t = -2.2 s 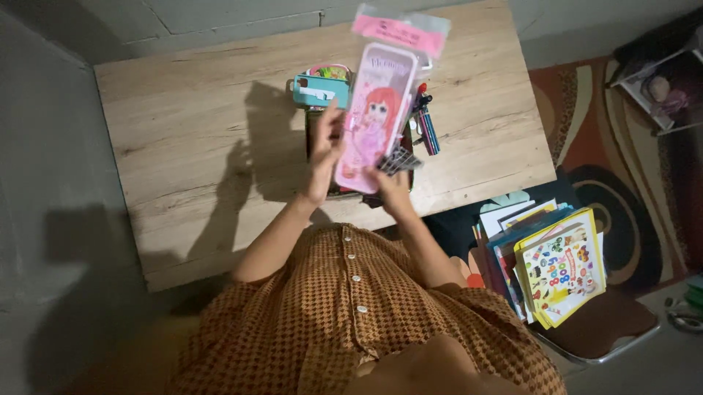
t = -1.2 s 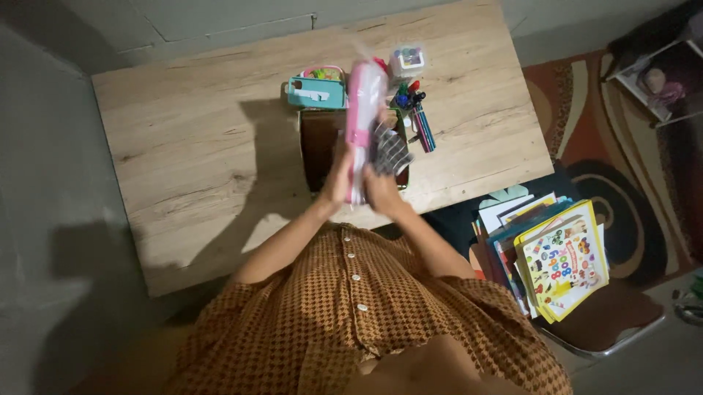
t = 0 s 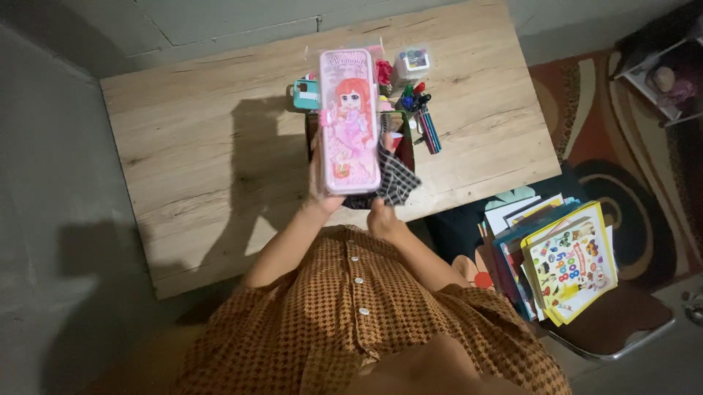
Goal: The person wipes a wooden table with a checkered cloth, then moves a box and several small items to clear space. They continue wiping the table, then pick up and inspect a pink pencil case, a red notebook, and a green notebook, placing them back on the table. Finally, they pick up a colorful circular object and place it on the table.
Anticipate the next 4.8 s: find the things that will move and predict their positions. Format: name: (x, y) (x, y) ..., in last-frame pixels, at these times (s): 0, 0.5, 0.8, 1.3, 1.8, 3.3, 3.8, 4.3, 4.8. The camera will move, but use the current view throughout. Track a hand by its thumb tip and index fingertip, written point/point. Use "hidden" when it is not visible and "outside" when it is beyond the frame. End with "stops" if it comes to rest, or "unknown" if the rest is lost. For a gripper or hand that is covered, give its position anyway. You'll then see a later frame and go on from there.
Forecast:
pink pencil case in plastic wrap: (349, 121) (355, 128) (373, 151) (372, 150) (358, 135) (359, 118) (364, 150) (368, 139) (354, 128)
black checkered cloth: (392, 179) (368, 180) (406, 125) (392, 133) (394, 182) (374, 181) (370, 156) (365, 166) (365, 181)
left hand: (326, 128)/(356, 126) (342, 149)/(355, 135) (359, 166)/(376, 163) (348, 165)/(367, 176) (335, 149)/(348, 143) (362, 166)/(356, 128) (351, 159)/(364, 155) (346, 148)/(360, 143) (338, 135)/(355, 128)
right hand: (366, 206)/(364, 212) (335, 199)/(348, 216) (375, 151)/(371, 165) (358, 152)/(360, 144) (369, 182)/(363, 199) (339, 195)/(343, 178) (356, 146)/(375, 95) (352, 166)/(366, 113) (355, 173)/(379, 132)

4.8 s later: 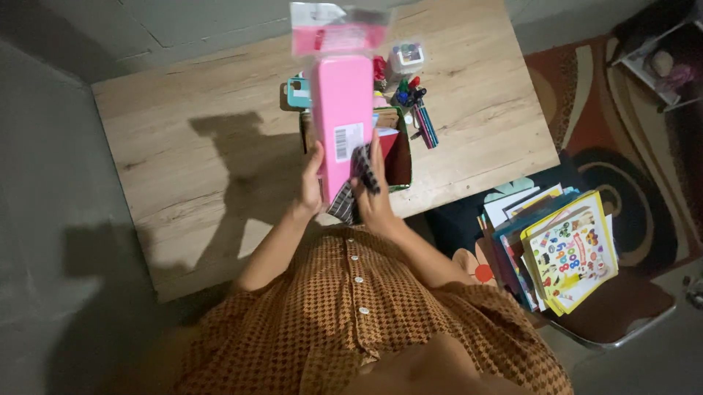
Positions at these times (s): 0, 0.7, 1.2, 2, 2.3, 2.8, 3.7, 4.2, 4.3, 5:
pink pencil case in plastic wrap: (345, 128) (349, 116) (382, 110) (348, 97) (342, 112) (355, 118) (292, 118) (451, 122) (475, 136) (440, 171)
black checkered cloth: (358, 181) (349, 184) (388, 174) (339, 163) (398, 148) (380, 162) (332, 172) (440, 183) (455, 192) (423, 202)
left hand: (329, 136)/(346, 127) (326, 146)/(346, 119) (369, 161)/(345, 115) (359, 144)/(337, 128) (348, 146)/(357, 144) (361, 173)/(344, 135) (308, 157)/(299, 142) (415, 175)/(397, 132) (421, 175)/(414, 136) (379, 166)/(385, 158)
right hand: (347, 174)/(371, 131) (329, 197)/(369, 143) (385, 160)/(387, 148) (354, 162)/(368, 132) (389, 172)/(405, 132) (375, 155)/(388, 127) (323, 165)/(335, 140) (442, 180)/(445, 168) (459, 185)/(462, 173) (427, 192)/(433, 193)

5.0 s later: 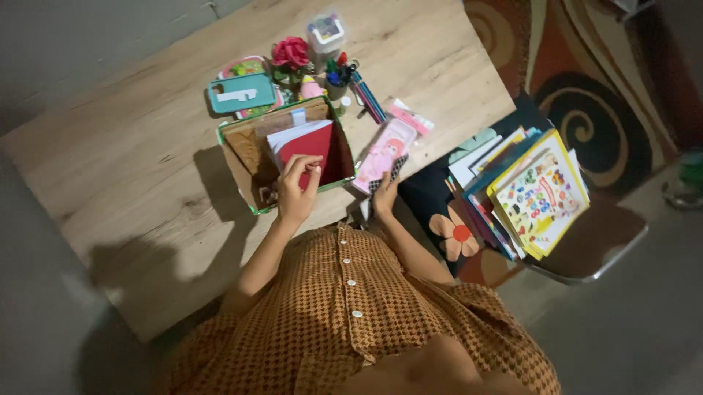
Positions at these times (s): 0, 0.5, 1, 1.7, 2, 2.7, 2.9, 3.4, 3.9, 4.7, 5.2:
black checkered cloth: (387, 179) (391, 186) (308, 175) (295, 180) (296, 196) (288, 198) (288, 205) (297, 194) (257, 202) (232, 209) (212, 207)
red notebook: (312, 153) (312, 153) (312, 153) (312, 153) (312, 153) (312, 153) (312, 153) (312, 153) (312, 153) (304, 163) (303, 165)
left hand: (317, 166)/(321, 156) (288, 165)/(287, 156) (292, 196)/(294, 175) (292, 198)/(289, 188) (300, 212)/(305, 191) (291, 199)/(289, 195) (285, 196)/(284, 193) (291, 184)/(279, 175) (243, 183)/(235, 172) (223, 184)/(214, 177) (285, 150)/(276, 131)
right hand: (387, 169)/(395, 167) (393, 175)/(398, 171) (291, 183)/(308, 133) (300, 201)/(289, 163) (303, 208)/(294, 198) (296, 220)/(286, 193) (304, 200)/(295, 191) (298, 176)/(290, 162) (299, 169)/(292, 159) (314, 142)/(309, 122) (317, 147)/(308, 130)

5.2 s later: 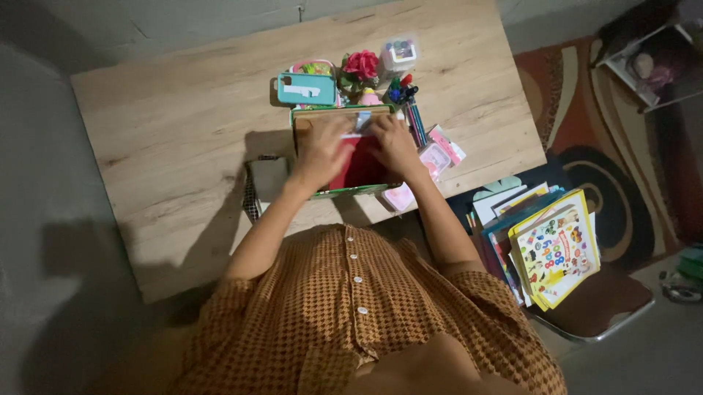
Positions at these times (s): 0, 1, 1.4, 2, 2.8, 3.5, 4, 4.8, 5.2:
red notebook: (357, 162) (369, 141) (377, 138) (326, 107) (274, 83) (239, 62) (238, 60) (244, 56) (313, 90)
green booklet in plastic sleeve: hidden (355, 122) (386, 129) (317, 96) (267, 81) (231, 67) (229, 68) (235, 64) (313, 93)
left hand: (349, 144)/(349, 124) (353, 164)/(352, 163) (361, 193)/(354, 175) (311, 124)/(291, 105) (261, 113)/(243, 101) (235, 103)/(215, 93) (238, 100)/(210, 89) (240, 97)/(216, 83) (296, 122)/(284, 103)
right hand: (371, 151)/(369, 133) (428, 143)/(400, 149) (387, 155)/(397, 133) (412, 135)/(415, 112) (383, 120)/(384, 107) (403, 115)/(404, 103) stops

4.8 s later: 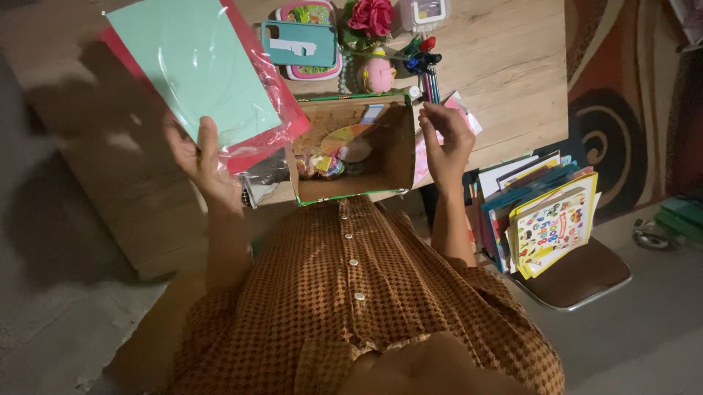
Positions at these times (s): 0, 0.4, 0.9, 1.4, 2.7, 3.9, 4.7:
red notebook: (207, 81) (305, 123) (367, 203) (356, 124) (325, 135) (334, 164) (353, 132)
green booklet in plastic sleeve: (196, 70) (306, 109) (374, 190) (372, 142) (463, 142) (417, 150) (405, 164)
left hand: (208, 120)/(173, 98) (285, 151)/(268, 120) (316, 167)/(339, 142) (365, 155)/(350, 131) (318, 158)/(308, 143) (283, 176)/(314, 149) (357, 183)/(340, 159)
right hand: (424, 117)/(426, 103) (420, 128)/(425, 111) (388, 173)/(402, 130) (410, 161)/(438, 149) (459, 159)/(514, 152) (423, 169)/(457, 140) (407, 172)/(434, 156)

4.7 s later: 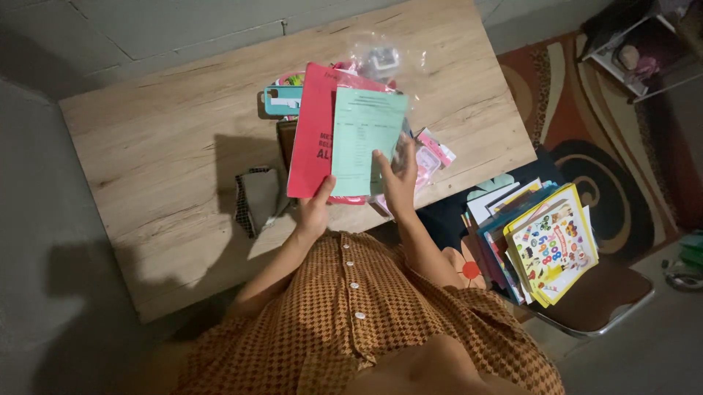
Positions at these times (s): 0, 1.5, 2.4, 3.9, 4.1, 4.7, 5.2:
red notebook: (327, 134) (332, 140) (335, 147) (339, 167) (341, 166) (345, 152) (371, 154)
green booklet in plastic sleeve: (367, 143) (350, 184) (379, 159) (370, 169) (377, 164) (381, 155) (296, 161)
left hand: (335, 175)/(320, 160) (335, 188)/(323, 159) (323, 165)/(321, 148) (337, 160)/(354, 156) (326, 168)/(321, 157) (346, 150)/(335, 140) (295, 154)/(268, 156)
right hand: (370, 149)/(388, 133) (374, 164)/(383, 154) (403, 143)/(405, 143) (373, 173)/(389, 142) (384, 168)/(401, 139) (387, 161)/(406, 129) (353, 209)/(358, 164)

